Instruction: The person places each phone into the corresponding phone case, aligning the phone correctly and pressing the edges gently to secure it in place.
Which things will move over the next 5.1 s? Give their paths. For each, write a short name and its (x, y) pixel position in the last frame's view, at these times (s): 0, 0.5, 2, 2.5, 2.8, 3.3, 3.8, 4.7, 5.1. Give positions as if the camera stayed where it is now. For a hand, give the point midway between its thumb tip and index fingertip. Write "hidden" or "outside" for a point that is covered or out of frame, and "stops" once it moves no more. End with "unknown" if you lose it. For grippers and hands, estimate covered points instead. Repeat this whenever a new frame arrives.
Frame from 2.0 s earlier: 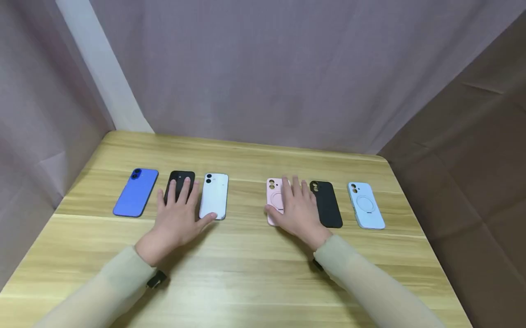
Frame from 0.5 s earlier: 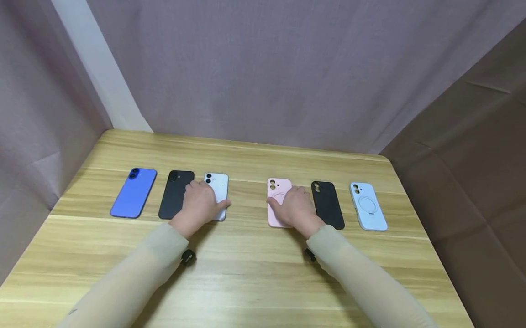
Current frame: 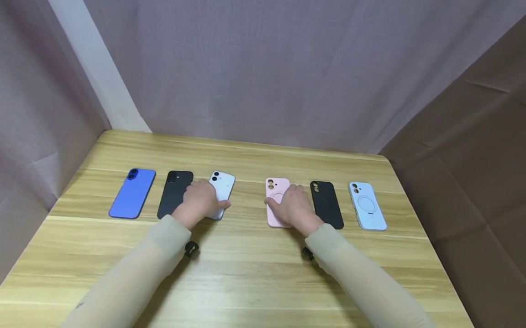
white smartphone: (219, 194) (219, 194) (220, 199) (227, 198) (232, 198) (236, 199) (237, 198) (234, 200) hidden
pink phone case with ring: (278, 201) (276, 199) (276, 199) (272, 193) (268, 193) (259, 194) (257, 198) (249, 200) (248, 200)
left hand: (226, 197) (226, 198) (221, 196) (228, 195) (234, 195) (240, 199) (241, 197) (245, 198) (248, 198)
right hand: (289, 196) (286, 194) (291, 188) (289, 183) (285, 183) (276, 187) (272, 192) (267, 194) (266, 194)

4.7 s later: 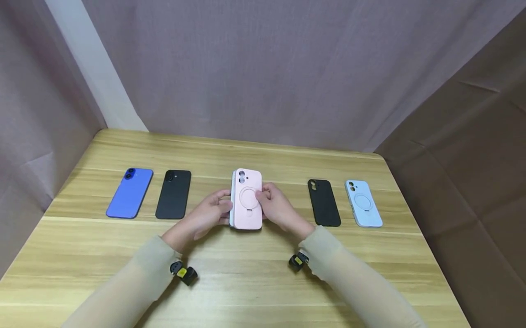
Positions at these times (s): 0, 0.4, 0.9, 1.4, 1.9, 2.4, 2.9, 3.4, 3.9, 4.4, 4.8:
pink phone case with ring: (248, 199) (247, 199) (246, 201) (249, 206) (247, 207) (246, 208) (245, 213) (241, 214) (241, 215) (243, 215) (245, 215)
right hand: (265, 193) (265, 193) (268, 190) (273, 183) (272, 186) (270, 186) (266, 190) (261, 190) stops

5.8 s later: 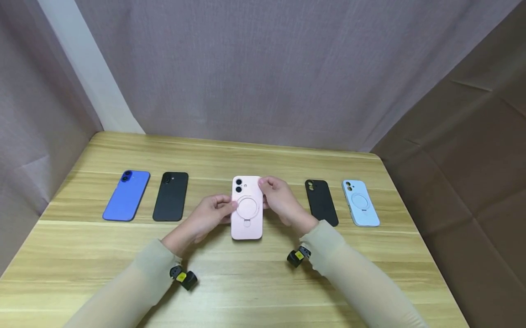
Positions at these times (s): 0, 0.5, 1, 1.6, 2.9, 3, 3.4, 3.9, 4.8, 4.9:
pink phone case with ring: (247, 208) (246, 208) (251, 203) (253, 197) (248, 201) (249, 202) (247, 199) (240, 190) stops
left hand: (247, 203) (247, 205) (251, 213) (252, 218) (247, 206) (247, 207) (245, 204) (239, 196) stops
right hand: (266, 183) (266, 184) (272, 178) (277, 174) (271, 177) (270, 178) (268, 182) (257, 208) (255, 216) (256, 213)

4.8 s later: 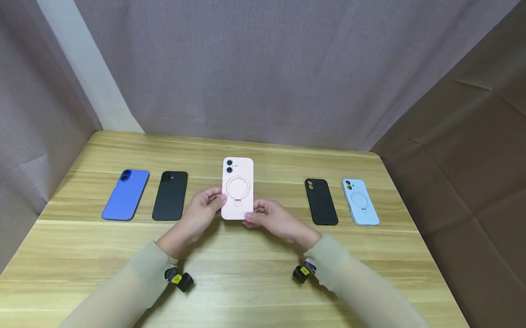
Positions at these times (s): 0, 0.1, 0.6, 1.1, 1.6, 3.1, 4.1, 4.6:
pink phone case with ring: (238, 189) (238, 188) (244, 197) (247, 196) (242, 198) (237, 195) stops
left hand: (236, 194) (237, 194) (243, 201) (245, 208) (239, 194) (237, 192) (238, 195) (228, 187)
right hand: (255, 215) (255, 212) (264, 194) (266, 193) (263, 194) (254, 194) (255, 198) (268, 183)

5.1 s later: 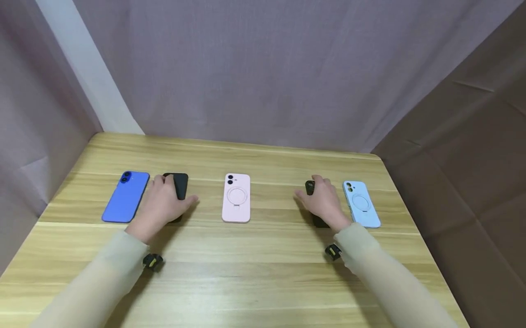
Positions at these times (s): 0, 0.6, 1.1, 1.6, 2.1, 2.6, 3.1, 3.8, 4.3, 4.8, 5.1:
black smartphone: (178, 191) (176, 195) (175, 196) (177, 197) (179, 197) (179, 197) (180, 196) (184, 198) (202, 188) (223, 194) (232, 197)
black phone case: (315, 198) (319, 200) (320, 202) (318, 202) (317, 201) (315, 200) (315, 202) (304, 202) (286, 200) (265, 201) (256, 200)
left hand: (193, 187) (184, 192) (183, 194) (185, 197) (185, 200) (184, 200) (186, 198) (187, 195) (208, 188) (225, 195) (235, 199)
right hand: (313, 183) (328, 191) (329, 194) (326, 191) (326, 192) (325, 190) (328, 187) (318, 186) (303, 187) (282, 187) (273, 187)

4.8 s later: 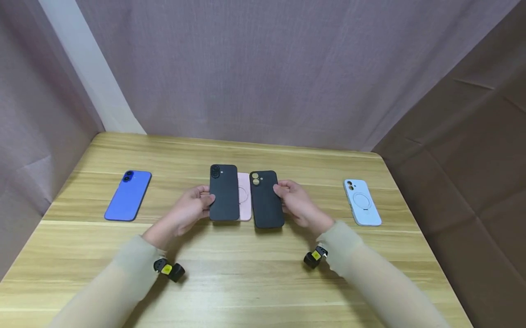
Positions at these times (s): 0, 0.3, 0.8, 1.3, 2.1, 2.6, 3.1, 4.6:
black smartphone: (224, 192) (233, 196) (233, 199) (232, 200) hidden hidden hidden hidden
black phone case: (266, 200) (257, 199) (250, 200) (247, 201) (244, 202) (245, 206) stops
left hand: (226, 194) (236, 197) (243, 198) (244, 199) (248, 201) (249, 204) stops
right hand: (283, 186) (274, 185) (271, 189) (267, 190) (266, 188) (268, 185) stops

